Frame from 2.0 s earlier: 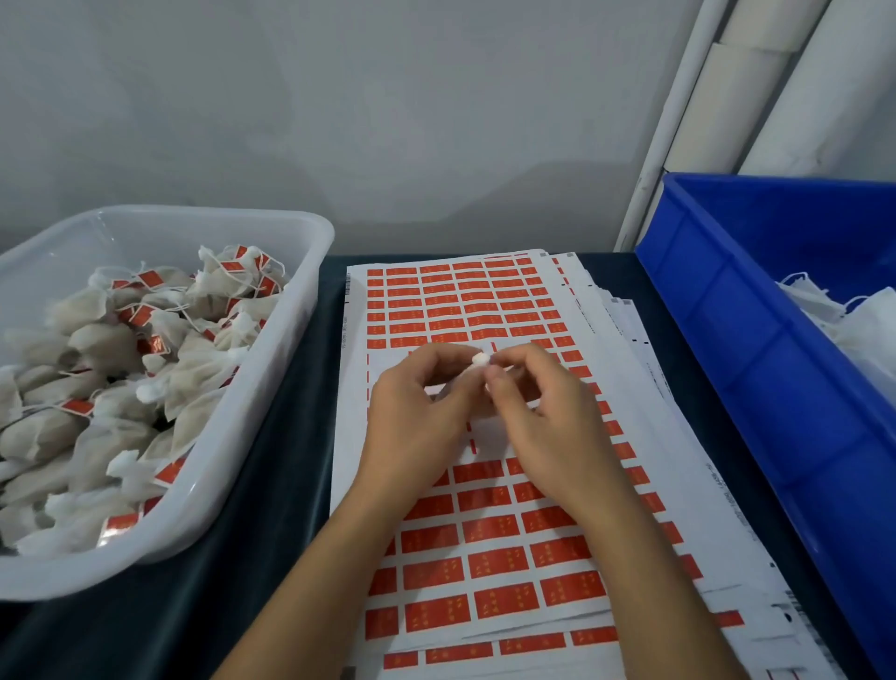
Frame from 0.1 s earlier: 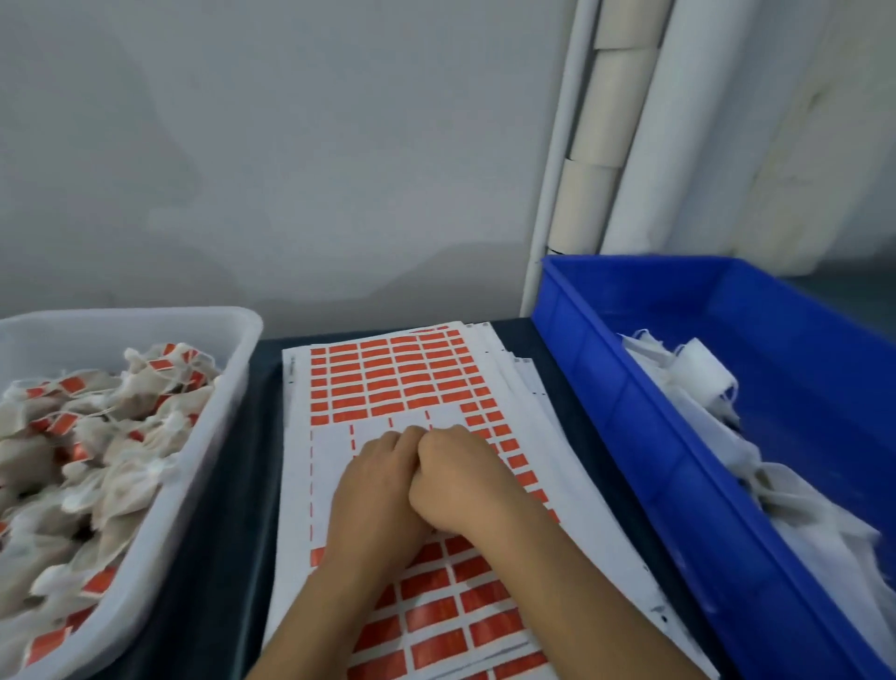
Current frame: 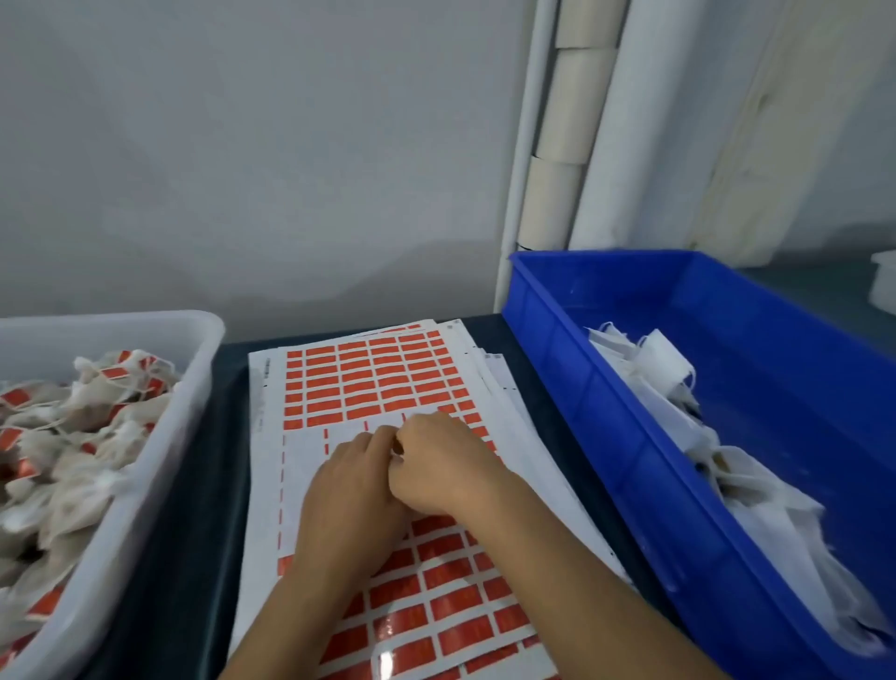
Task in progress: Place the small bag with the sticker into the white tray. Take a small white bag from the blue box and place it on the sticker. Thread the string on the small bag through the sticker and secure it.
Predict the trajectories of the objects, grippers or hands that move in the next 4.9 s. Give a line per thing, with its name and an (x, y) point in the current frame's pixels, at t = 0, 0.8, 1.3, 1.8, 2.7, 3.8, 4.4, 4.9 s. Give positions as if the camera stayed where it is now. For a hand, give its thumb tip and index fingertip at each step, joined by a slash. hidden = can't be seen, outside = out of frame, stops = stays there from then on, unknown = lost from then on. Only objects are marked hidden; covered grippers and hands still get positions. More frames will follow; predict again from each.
small white drawstring bag: hidden hidden hidden hidden (442, 388) (396, 468) (418, 480) (398, 475)
left hand: (416, 466)/(403, 432) (437, 488)/(430, 456) (432, 486)/(429, 457) (433, 487)/(429, 456) (410, 439)/(359, 388) (398, 436)/(405, 440) (438, 466)/(429, 495) (397, 440)/(421, 471)
right hand: (387, 460)/(390, 452) (646, 388)/(654, 370) (646, 369)/(659, 360) (668, 352)/(672, 346) (446, 360)/(441, 361) (429, 428)/(428, 422) (482, 405)/(490, 417) (454, 418)/(454, 388)

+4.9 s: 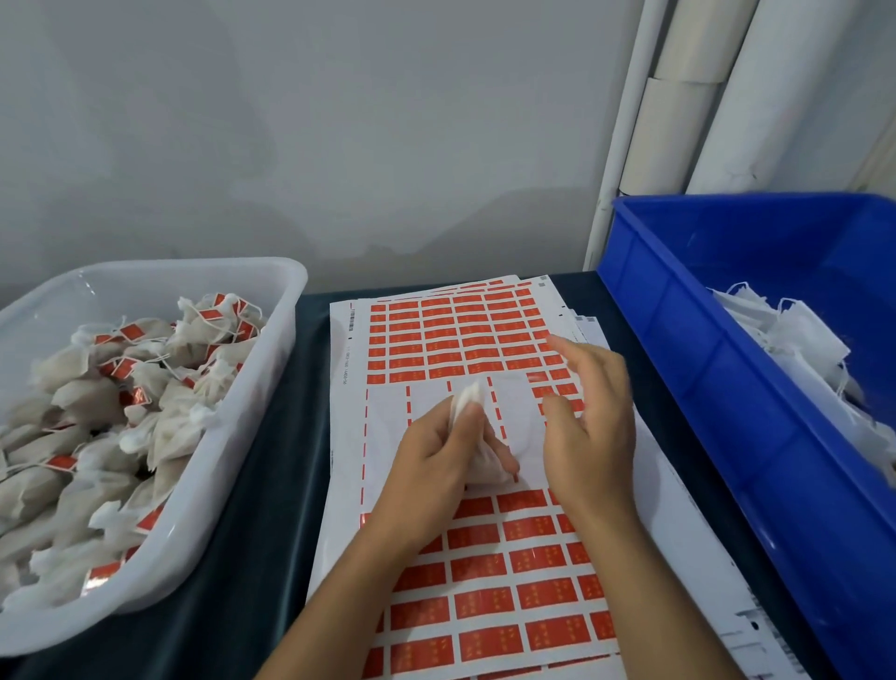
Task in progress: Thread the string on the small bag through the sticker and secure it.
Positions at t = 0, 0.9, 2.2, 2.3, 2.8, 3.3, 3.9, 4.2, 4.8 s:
small white drawstring bag: (477, 437) (495, 437) (453, 417) (457, 421) (470, 436) (468, 436) (470, 436) (472, 438) (468, 427)
left hand: (478, 399)/(502, 435) (499, 418)/(506, 432) (452, 386)/(480, 374) (456, 389)/(490, 397) (496, 425)/(497, 439) (492, 418)/(494, 432) (494, 430)/(491, 431) (496, 435)/(495, 433) (490, 416)/(486, 410)
right hand: (543, 380)/(545, 346) (530, 379)/(514, 380) (482, 415)/(477, 413) (482, 415)/(480, 414) (489, 406)/(486, 408) (487, 403)/(487, 409) (490, 403)/(490, 408) (495, 406)/(492, 410) (489, 402)/(486, 405)

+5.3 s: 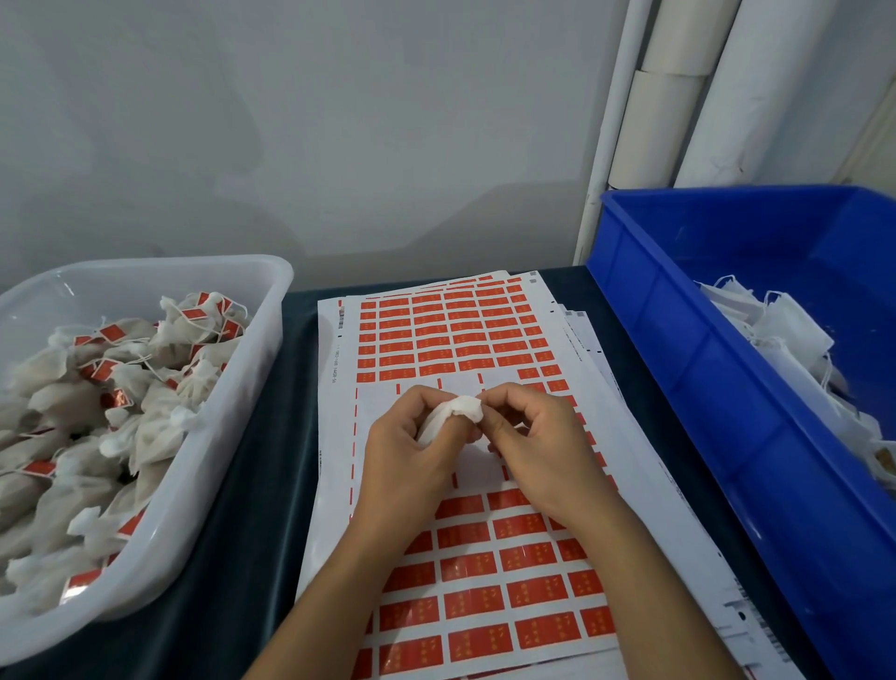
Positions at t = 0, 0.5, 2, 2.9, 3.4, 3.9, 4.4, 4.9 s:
small white drawstring bag: (448, 418) (445, 421) (451, 406) (452, 414) (453, 418) (457, 419) (454, 428) (460, 432)
left hand: (467, 405)/(465, 404) (467, 406)/(466, 411) (455, 393)/(477, 428) (466, 398)/(486, 433) (473, 407)/(481, 416) (470, 403)/(487, 407) (482, 413)/(493, 414) (492, 414)/(501, 417)
right hand: (470, 406)/(467, 411) (471, 406)/(472, 403) (473, 426)/(470, 399) (474, 421)/(487, 405) (474, 424)/(486, 429) (509, 389)/(493, 416) (520, 376)/(508, 383) (529, 383)/(534, 389)

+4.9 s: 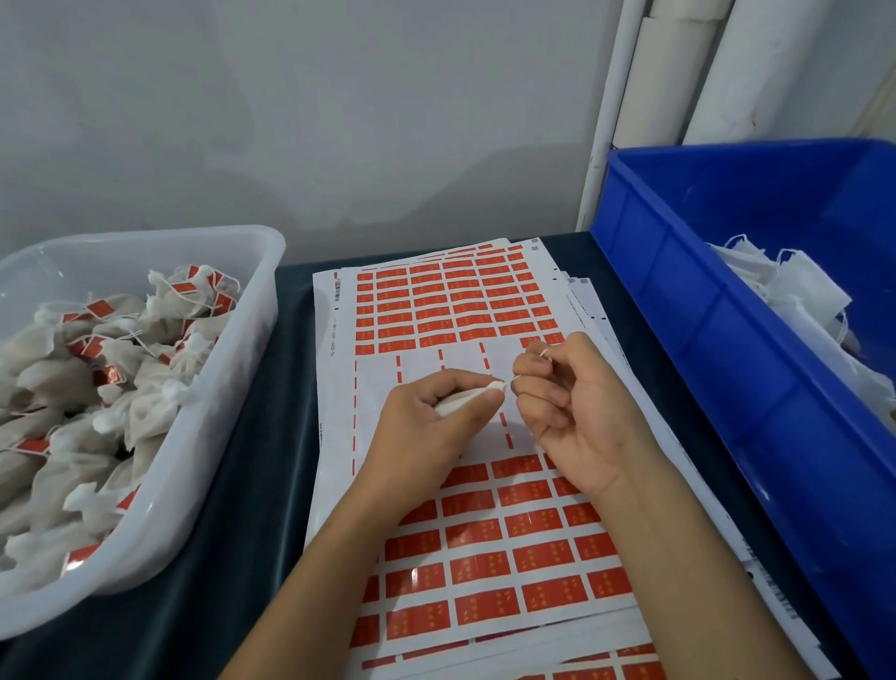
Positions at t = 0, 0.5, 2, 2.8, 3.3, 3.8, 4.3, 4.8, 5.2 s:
small white drawstring bag: (463, 401) (455, 400) (473, 425) (467, 414) (444, 405) stops
sheet of red stickers: (472, 388) (472, 388) (471, 390) (467, 387) (444, 380) stops
left hand: (496, 382)/(505, 385) (493, 376)/(507, 380) (483, 371)/(498, 376) (460, 363)/(474, 369) (426, 355)/(433, 359) stops
right hand: (534, 350)/(539, 356) (532, 349)/(506, 333) (521, 383)/(563, 352) (523, 368)/(552, 354) (473, 436)/(520, 419) (465, 445)/(508, 426) (485, 437)/(504, 427) (478, 438)/(492, 402) (479, 439)/(495, 400)

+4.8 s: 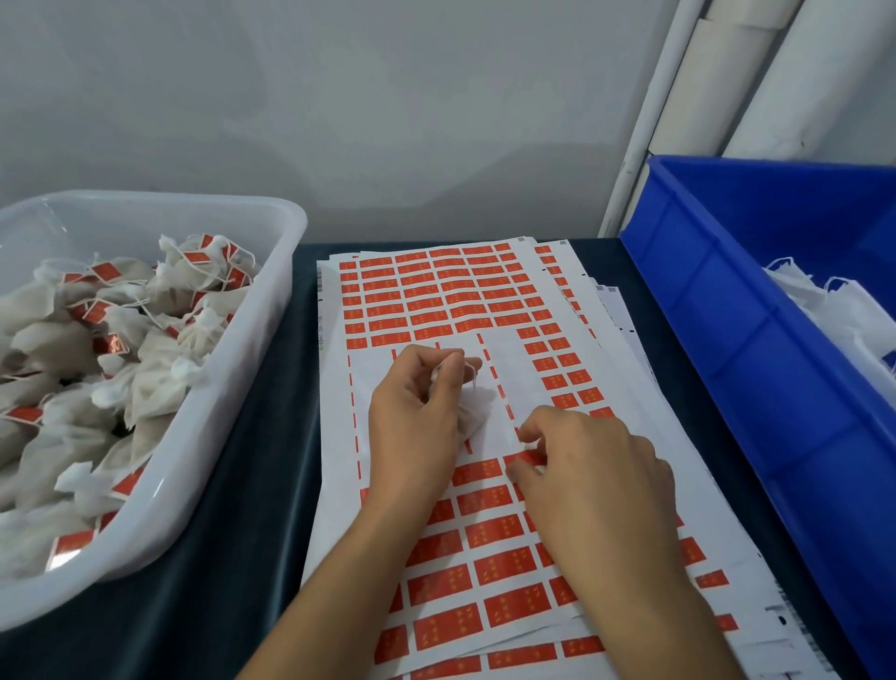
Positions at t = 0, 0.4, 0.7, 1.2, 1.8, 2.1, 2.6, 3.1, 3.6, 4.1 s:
red sticker label: hidden hidden hidden hidden (547, 454) (547, 454) (547, 454) (555, 448) (562, 445) (573, 421)
left hand: (455, 351)/(464, 357) (454, 350)/(464, 357) (456, 350)/(464, 358) (453, 349)/(463, 357) (454, 349)/(462, 358) (456, 350)/(464, 358) (458, 351)/(469, 361) (456, 350)/(465, 360) (462, 351)/(470, 361) (503, 367)/(511, 380)
right hand: (500, 446)/(515, 408) (500, 447)/(519, 407) (501, 451)/(518, 414) (502, 454)/(515, 423) (547, 427)/(567, 411) (518, 448)/(567, 413) (510, 444)/(557, 424) (529, 443)/(552, 440) (542, 440)/(557, 446) (564, 415)/(569, 427)

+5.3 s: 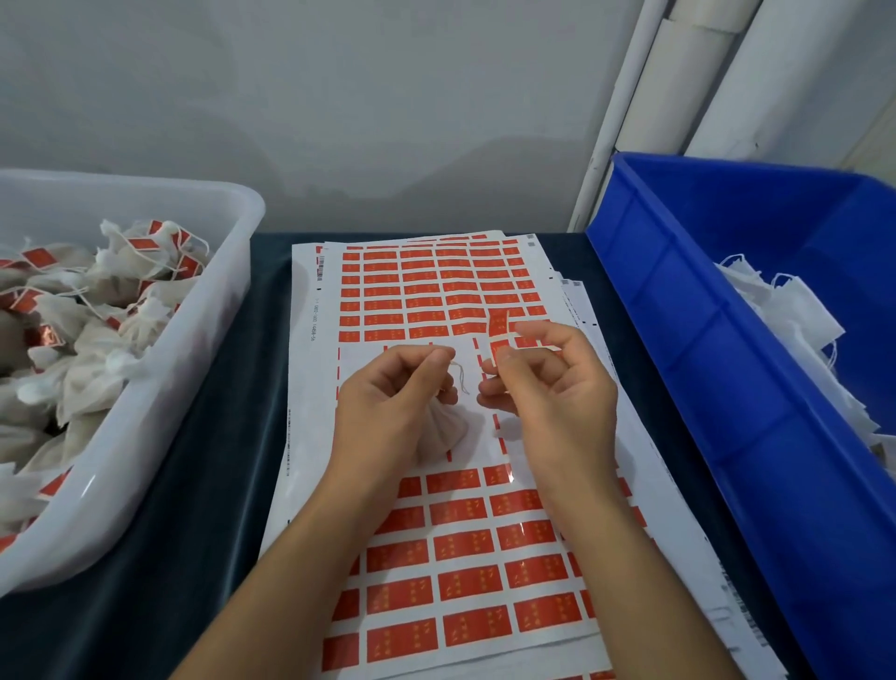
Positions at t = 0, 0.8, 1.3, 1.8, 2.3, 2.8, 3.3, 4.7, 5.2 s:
small white drawstring bag: (441, 428) (444, 436) (444, 441) (442, 443) (446, 440) (444, 443) (445, 444) (432, 446) (439, 447)
red sticker label: (498, 336) (501, 335) (523, 334) (488, 353) (476, 363) (475, 364) (477, 366) (455, 373) (457, 382)
left hand: (440, 347)/(455, 360) (451, 358)/(461, 364) (454, 367)/(465, 386) (447, 362)/(466, 381) (451, 361)/(468, 379) (455, 363)/(471, 384) (456, 366)/(475, 386) (447, 360)/(458, 391) (450, 374)/(457, 399)
right hand: (502, 345)/(516, 327) (479, 361)/(502, 331) (517, 338)/(534, 325) (495, 356)/(483, 355) (484, 365)/(476, 359) (484, 367)/(478, 364) (485, 367)/(479, 372) (468, 379)/(462, 374) (477, 377)/(473, 381)

